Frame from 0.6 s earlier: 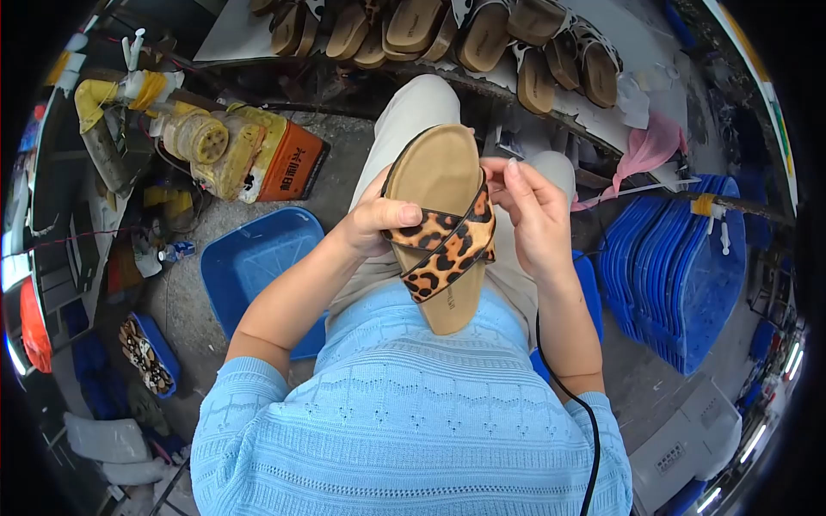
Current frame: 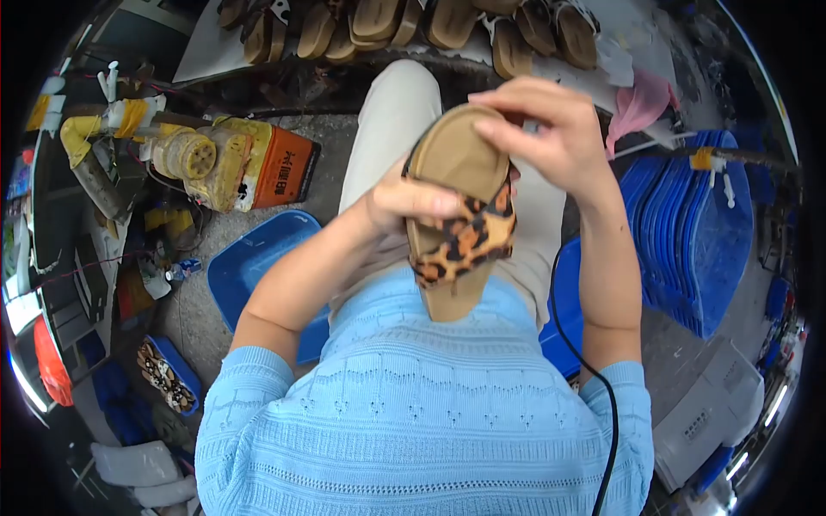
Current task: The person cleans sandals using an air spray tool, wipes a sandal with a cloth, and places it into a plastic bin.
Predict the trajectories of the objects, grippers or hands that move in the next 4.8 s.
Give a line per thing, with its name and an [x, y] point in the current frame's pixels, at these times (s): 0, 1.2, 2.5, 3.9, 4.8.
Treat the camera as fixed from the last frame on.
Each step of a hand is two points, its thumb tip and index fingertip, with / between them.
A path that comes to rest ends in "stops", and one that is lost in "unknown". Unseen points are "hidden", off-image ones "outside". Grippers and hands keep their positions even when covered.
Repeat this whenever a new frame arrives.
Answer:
leopard-print sandal: [458, 213] [500, 209] [485, 331] [431, 351] [431, 351]
blue plastic bin: [565, 310] [565, 310] [565, 310] [463, 380] [451, 419]
black cable: [563, 335] [563, 335] [563, 335] [569, 393] [573, 399]
left hand: [451, 204]/[500, 142] [453, 175]/[485, 195] [502, 122]/[513, 129] [665, 242]/[668, 238] [674, 245]/[678, 255]
right hand: [485, 129]/[478, 103] [576, 179]/[565, 135] [481, 350]/[473, 357] [393, 386]/[391, 384] [416, 402]/[418, 400]

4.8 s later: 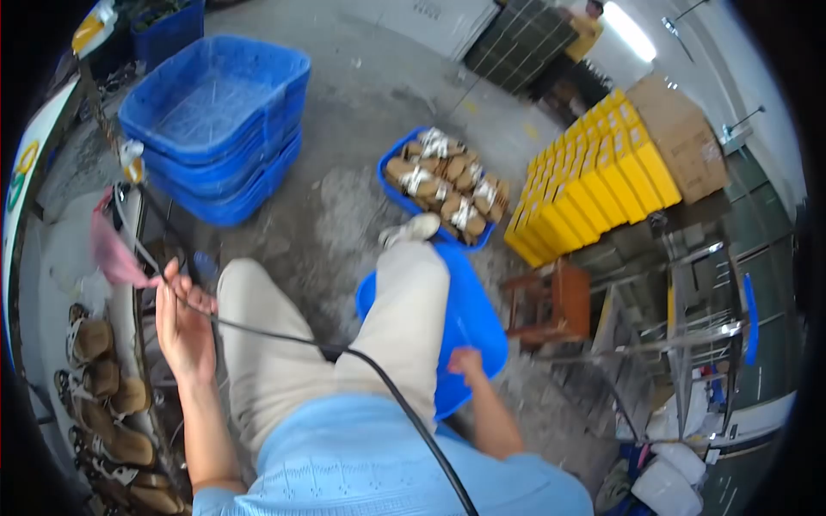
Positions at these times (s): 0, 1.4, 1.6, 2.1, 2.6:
blue plastic bin: [452, 329] [432, 331] [434, 328] [419, 289] [356, 230]
black cable: [323, 346] [384, 351] [376, 359] [351, 335] [318, 295]
left hand: [163, 290]/[174, 261] [236, 293]/[241, 280] [222, 325]/[223, 309] [223, 340]/[218, 326] [198, 395]/[181, 384]
right hand: [454, 354]/[451, 352] [435, 411]/[430, 409] [442, 407]/[436, 408] [432, 362]/[431, 363] [348, 311]/[349, 311]

